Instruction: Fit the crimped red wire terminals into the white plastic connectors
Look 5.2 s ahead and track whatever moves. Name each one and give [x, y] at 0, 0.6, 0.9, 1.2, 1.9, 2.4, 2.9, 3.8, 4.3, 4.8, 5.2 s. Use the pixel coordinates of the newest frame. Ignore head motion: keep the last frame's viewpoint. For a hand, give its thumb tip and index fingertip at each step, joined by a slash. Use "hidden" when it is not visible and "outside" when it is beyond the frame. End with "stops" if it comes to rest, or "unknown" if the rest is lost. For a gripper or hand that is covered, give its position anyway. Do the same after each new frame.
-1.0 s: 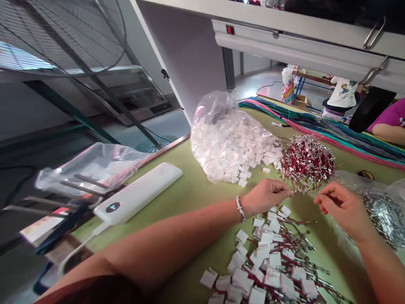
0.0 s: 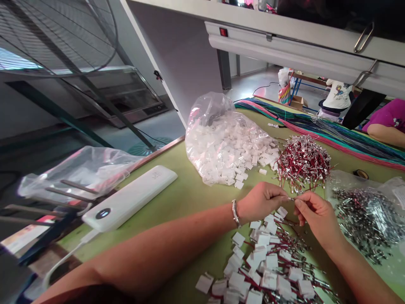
white plastic connector: [263, 171] [263, 171] [263, 171] [265, 175] [269, 181] [284, 192] [286, 195] [289, 205] [282, 210] hidden hidden
red wire with crimped terminals: [290, 198] [289, 189] [290, 197] [293, 196] [291, 196] [291, 202] [292, 203] [294, 212] hidden hidden hidden
left hand: [288, 198]/[287, 208] [283, 192]/[288, 192] [284, 198]/[286, 204] [273, 182]/[278, 169] [271, 186]/[274, 182] [288, 194]/[291, 189] [287, 199]/[293, 194] [293, 207]/[290, 204] [293, 224]/[295, 213] [291, 250]/[281, 254] [294, 259]/[296, 261]
right hand: [294, 200]/[295, 207] [304, 194]/[303, 200] [300, 199]/[297, 197] [295, 199]/[292, 203] [296, 199]/[294, 203] [293, 202]/[293, 217] [292, 206]/[297, 219] [288, 207]/[291, 222] [316, 186]/[315, 187] [316, 198]/[318, 203] [326, 194]/[328, 200]

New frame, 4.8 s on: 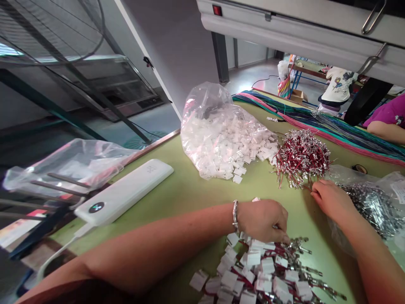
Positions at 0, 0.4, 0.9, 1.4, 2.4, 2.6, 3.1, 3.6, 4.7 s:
red wire with crimped terminals: hidden hidden [289, 219] [291, 189] [290, 191] [290, 187] [292, 190] [286, 190] [282, 184]
left hand: [289, 243]/[279, 247] [292, 252]/[294, 254] [296, 227]/[297, 230] [293, 191]/[292, 195] [293, 189]/[288, 194] [286, 187]/[288, 190] [285, 197]/[289, 200] [283, 186]/[286, 193] [284, 187]/[278, 195]
right hand: [314, 192]/[316, 197] [325, 189]/[327, 195] [313, 193]/[316, 202] [291, 196]/[291, 202] [295, 191]/[295, 200] [296, 191]/[293, 194] [292, 190]/[290, 196] [287, 197]/[285, 198] [335, 194]/[336, 197]

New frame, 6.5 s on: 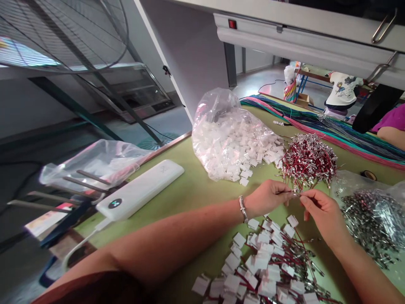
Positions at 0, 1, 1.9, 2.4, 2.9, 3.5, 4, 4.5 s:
red wire with crimped terminals: [292, 193] [290, 198] [282, 200] hidden hidden hidden hidden hidden
small metal terminal sleeve: [299, 194] [296, 199] [299, 205] hidden hidden hidden hidden hidden
red wire with crimped terminals: hidden hidden [286, 179] [294, 195] [295, 197] [295, 204] [291, 201] [291, 198]
small metal terminal sleeve: hidden hidden hidden [300, 196] [299, 199] [298, 205] [299, 206] [297, 202]
left hand: [294, 196]/[289, 206] [288, 198]/[289, 206] [283, 176]/[280, 190] [294, 198]/[287, 209] [294, 199]/[292, 209] [291, 209]/[286, 211] [291, 206]/[288, 201] [290, 199]/[289, 198]
right hand: [301, 198]/[299, 200] [299, 202]/[298, 209] [339, 193]/[339, 196] [304, 196]/[299, 196] [300, 200]/[297, 206] [301, 200]/[301, 211] [314, 185]/[312, 188] [311, 186]/[308, 188]

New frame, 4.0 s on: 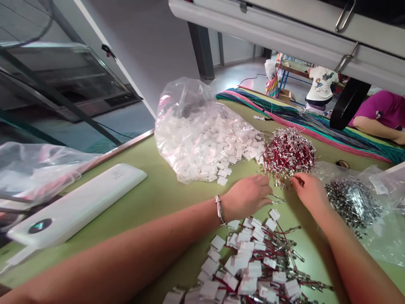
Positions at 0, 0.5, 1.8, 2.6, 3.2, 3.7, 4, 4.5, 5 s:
red wire with crimped terminals: hidden hidden [265, 172] [276, 189] [275, 190] [276, 194] [271, 194] [271, 191] hidden
small metal terminal sleeve: hidden hidden hidden [284, 187] [279, 192] [280, 195] [277, 197] [278, 194] hidden
left hand: [272, 201]/[270, 196] [271, 193]/[271, 192] [262, 167]/[267, 174] [275, 190]/[274, 198] [275, 191]/[274, 199] [274, 198]/[272, 202] [269, 196]/[264, 197] [269, 193]/[267, 193] [270, 170]/[269, 179]
right hand: [294, 178]/[293, 180] [292, 179]/[289, 181] [296, 182]/[294, 181] [286, 190]/[284, 192] [282, 193]/[280, 198] [283, 192]/[283, 201] [287, 194]/[288, 197] [298, 189]/[298, 193] [283, 189]/[282, 196]

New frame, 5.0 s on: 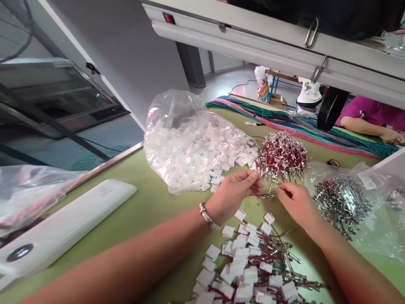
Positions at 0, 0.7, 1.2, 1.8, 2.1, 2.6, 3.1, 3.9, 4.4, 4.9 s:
red wire with crimped terminals: [261, 179] [268, 195] [265, 189] [261, 194] [274, 187] [273, 206] [268, 194] [266, 193] [266, 194] [266, 198]
left hand: [260, 175]/[261, 184] [271, 190]/[268, 198] [268, 191]/[267, 193] [265, 184]/[262, 190] [259, 186]/[269, 177] [264, 207]/[275, 201] [261, 196]/[269, 194] [263, 191]/[259, 201] [268, 195]/[266, 205] [266, 198]/[266, 206]
right hand: [276, 191]/[275, 199] [268, 202]/[270, 212] [288, 183]/[286, 190] [253, 210]/[251, 213] [279, 199]/[274, 203] [274, 206]/[272, 214] [271, 193]/[266, 194] [320, 195]/[314, 191] [294, 201]/[289, 187] [273, 203]/[271, 209]

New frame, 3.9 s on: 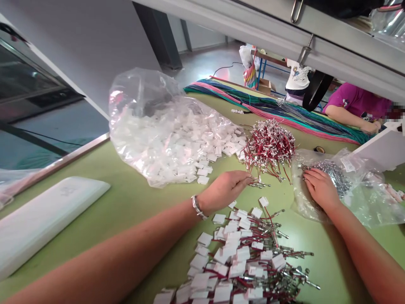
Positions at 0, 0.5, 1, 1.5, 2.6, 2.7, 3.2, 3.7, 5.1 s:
red wire with crimped terminals: hidden hidden hidden hidden [250, 177] [254, 180] [255, 186] [255, 182] [252, 177]
small metal terminal sleeve: hidden hidden hidden hidden hidden [299, 170] [260, 187] [265, 183] hidden
left hand: [251, 179]/[248, 189] [256, 183]/[255, 192] [254, 186]/[255, 193] [250, 183]/[259, 182] [249, 177]/[249, 186] [253, 181]/[249, 190] [256, 189]/[254, 198] [250, 184]/[255, 185] [244, 181]/[243, 175]
right hand: [306, 180]/[300, 176] [282, 186]/[277, 174] [262, 190]/[260, 196] [263, 187]/[262, 194] [305, 176]/[303, 178] [299, 174]/[297, 174] [264, 192]/[259, 194] [268, 188]/[266, 190] [256, 178]/[254, 184]

